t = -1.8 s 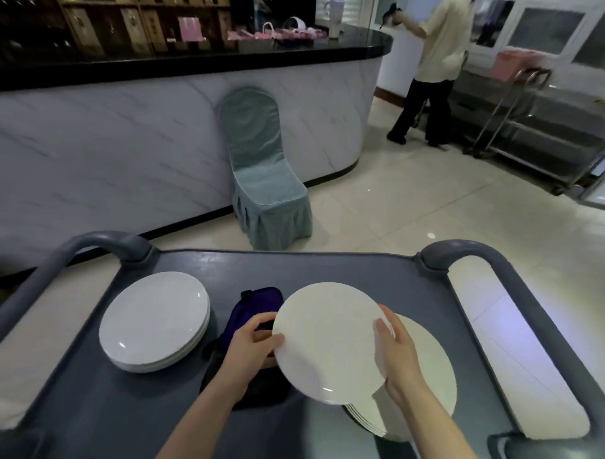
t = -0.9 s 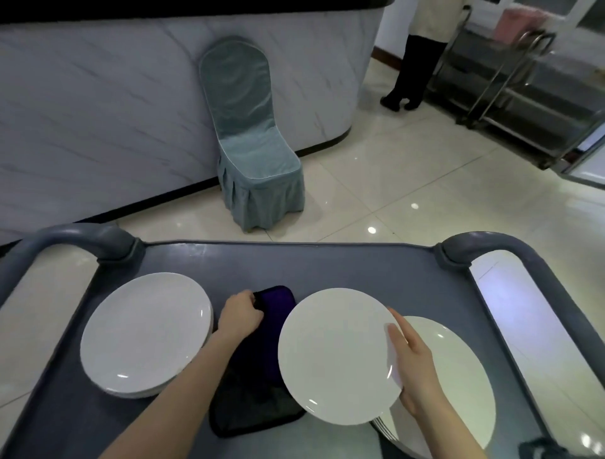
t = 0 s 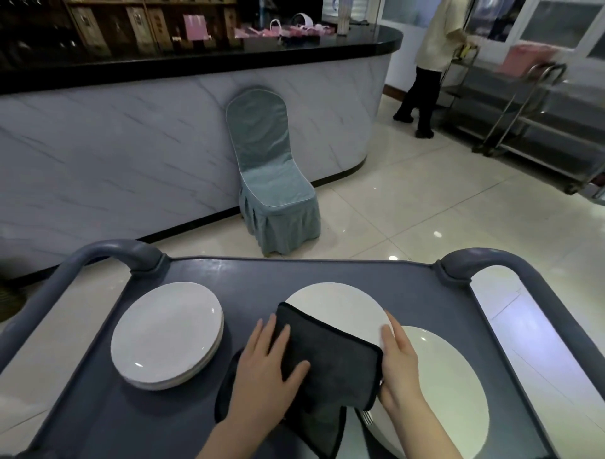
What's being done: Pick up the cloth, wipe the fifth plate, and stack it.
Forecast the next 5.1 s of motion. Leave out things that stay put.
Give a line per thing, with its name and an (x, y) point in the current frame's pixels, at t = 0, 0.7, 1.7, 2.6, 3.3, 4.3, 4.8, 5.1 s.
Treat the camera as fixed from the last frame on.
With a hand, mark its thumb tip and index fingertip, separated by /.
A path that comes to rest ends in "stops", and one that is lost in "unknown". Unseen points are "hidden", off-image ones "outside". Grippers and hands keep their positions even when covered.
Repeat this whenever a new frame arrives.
white round plate: (333, 341) (363, 327) hidden (339, 319) (336, 323) (337, 337) (337, 342) (334, 365)
dark gray and purple cloth: (307, 374) (314, 346) (304, 337) (286, 363) (297, 359) (278, 382) (278, 381) (275, 389)
left hand: (303, 356)/(287, 319) (326, 334)/(336, 302) (345, 340)/(350, 299) (321, 345)/(326, 304) (341, 363)/(348, 318) (282, 304)/(285, 310) (283, 296)/(285, 305) (301, 305)/(292, 316)
right hand: (384, 328)/(379, 310) (380, 318)/(374, 301) (364, 312)/(358, 296) (394, 295)/(387, 278) (378, 306)/(373, 285) (378, 293)/(366, 284) (369, 289)/(356, 282) (348, 306)/(331, 300)

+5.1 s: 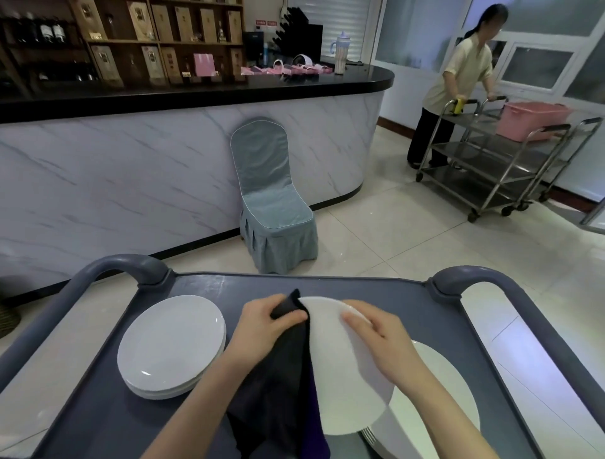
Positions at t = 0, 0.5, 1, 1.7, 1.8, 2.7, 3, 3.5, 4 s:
white round plate: (333, 365) (320, 325) (326, 365) (330, 348) (327, 347) (307, 332) (318, 359) (316, 372) (315, 368)
dark gray and purple cloth: (278, 386) (289, 395) (255, 377) (259, 381) (261, 387) (250, 385) (243, 385) (256, 385) (255, 383)
left hand: (302, 311)/(294, 321) (271, 323)/(280, 335) (303, 311)/(287, 325) (275, 315)/(279, 323) (272, 319)/(274, 330) (258, 304)/(258, 317) (293, 306)/(276, 321) (300, 312)/(286, 320) (288, 311)/(280, 321)
right hand: (345, 311)/(330, 305) (369, 310)/(364, 297) (334, 308)/(327, 316) (360, 294)/(350, 296) (360, 296)/(348, 297) (348, 306)/(347, 296) (322, 300)/(319, 312) (313, 310)/(312, 326) (321, 309)/(318, 323)

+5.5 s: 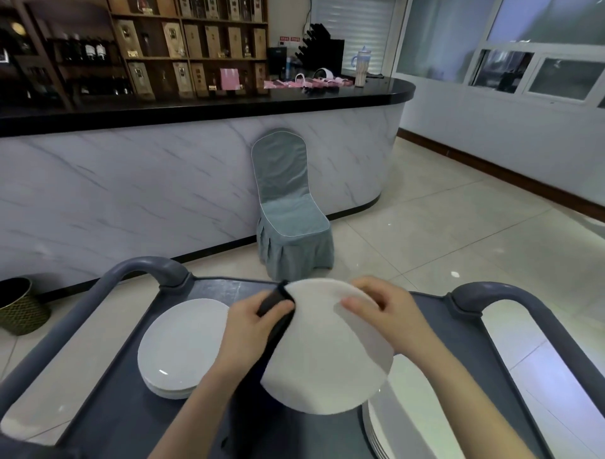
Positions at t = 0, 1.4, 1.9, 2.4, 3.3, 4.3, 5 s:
white round plate: (327, 346) (314, 318) (304, 321) (304, 318) (324, 337) (321, 314) (330, 355)
dark gray and purple cloth: (256, 380) (291, 394) (241, 376) (266, 307) (294, 367) (284, 360) (297, 348)
left hand: (288, 301)/(282, 315) (275, 330)/(278, 334) (249, 298)/(259, 310) (295, 278)/(283, 254) (304, 290)/(297, 258) (327, 360)/(328, 317) (337, 328)/(348, 292)
right hand: (341, 300)/(340, 297) (366, 315)/(349, 315) (332, 353)/(309, 343) (307, 311)/(292, 304) (337, 305)/(322, 313) (354, 302)/(335, 298) (350, 312)/(334, 303)

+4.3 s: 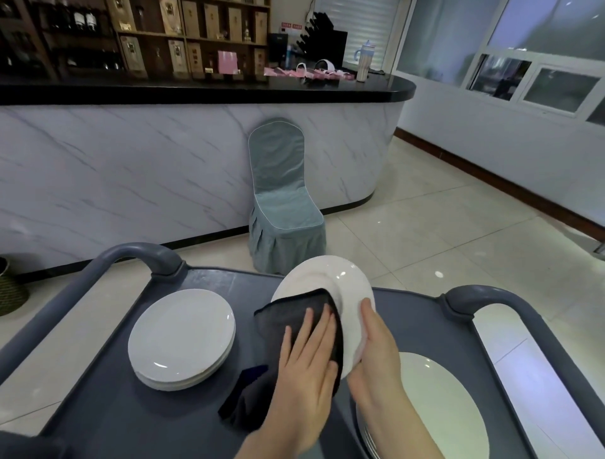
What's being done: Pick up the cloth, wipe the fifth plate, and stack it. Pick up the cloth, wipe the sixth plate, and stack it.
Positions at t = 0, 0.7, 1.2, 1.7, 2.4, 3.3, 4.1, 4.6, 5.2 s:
white round plate: (326, 312) (335, 353) (339, 337) (348, 330) (347, 348) (208, 330) (180, 333) stops
dark gray and purple cloth: (282, 355) (296, 344) (277, 362) (289, 364) (281, 372) (276, 403) stops
left hand: (330, 359)/(333, 316) (342, 327)/(354, 291) (328, 372)/(333, 329) (336, 365)/(340, 321) (340, 340)/(326, 301) (164, 339)/(158, 318) (131, 351)/(133, 326) (137, 343)/(135, 326) (352, 393)/(348, 375)
right hand: (359, 301)/(339, 296) (355, 311)/(339, 301) (373, 316)/(354, 313) (376, 311)/(357, 308) (368, 323)/(352, 323) (231, 343)/(240, 312) (226, 339)/(225, 324) (237, 333)/(243, 319) (418, 395)/(424, 373)

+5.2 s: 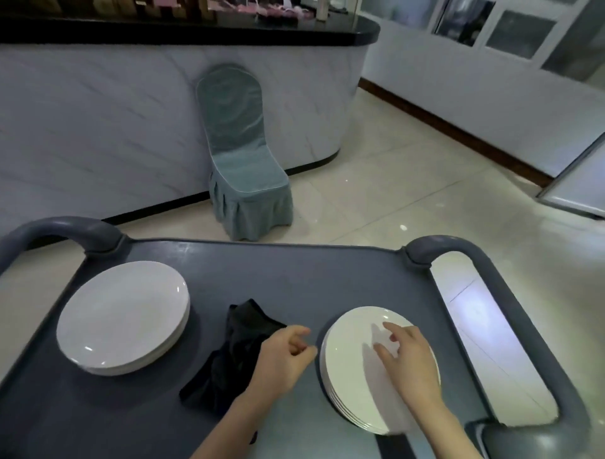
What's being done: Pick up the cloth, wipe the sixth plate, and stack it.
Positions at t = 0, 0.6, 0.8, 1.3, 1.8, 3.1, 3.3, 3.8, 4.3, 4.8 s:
white round plate: (382, 369) (374, 369) (371, 358) (311, 331) (302, 335) (289, 332) (300, 326) (296, 322) (289, 312) (273, 304)
dark gray and purple cloth: (234, 362) (234, 362) (234, 362) (234, 362) (236, 373) (263, 323) (269, 329) (255, 314) (245, 344) (260, 349)
left hand: (314, 351)/(309, 334) (335, 370)/(341, 349) (330, 362)/(331, 336) (261, 334)/(263, 310) (215, 359)/(205, 364) (279, 339)/(264, 296) (274, 360)/(287, 339) (282, 348)/(294, 316) (256, 315)/(264, 279) (294, 315)/(301, 276)
right hand: (377, 345)/(383, 324) (414, 374)/(419, 342) (410, 362)/(415, 331) (345, 322)/(344, 300) (329, 320)/(330, 299) (329, 314)/(325, 290) (337, 309)/(335, 286) (337, 302)/(338, 280) (332, 284)/(331, 265) (321, 294)/(319, 276)

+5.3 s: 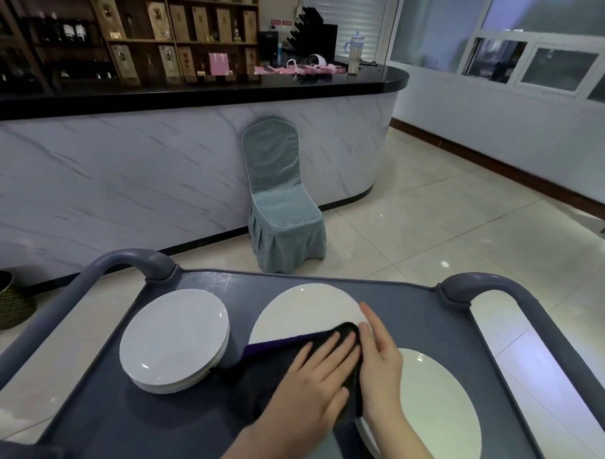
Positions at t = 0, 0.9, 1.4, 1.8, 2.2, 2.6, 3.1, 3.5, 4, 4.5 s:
white round plate: (308, 331) (315, 326) (311, 326) (348, 343) (349, 355) (335, 364) (323, 332) (329, 354) (335, 357) (333, 359)
dark gray and purple cloth: (285, 377) (295, 369) (289, 369) (306, 384) (299, 385) (286, 391) (290, 396) (263, 380) (277, 385) (281, 388)
left hand: (339, 397)/(353, 354) (334, 333)/(337, 291) (336, 341)/(340, 299) (308, 300)/(304, 296) (305, 306)/(301, 309) (297, 307)/(296, 316) (265, 314)/(272, 340) (288, 301)/(281, 313) (287, 311)/(286, 328) (282, 315)/(282, 335)
right hand: (363, 323)/(359, 305) (360, 314)/(357, 296) (357, 319)/(350, 298) (358, 312)/(344, 294) (353, 311)/(341, 296) (351, 313)/(336, 297) (379, 306)/(373, 287) (341, 307)/(338, 296) (371, 306)/(361, 311) (365, 308)/(355, 310)

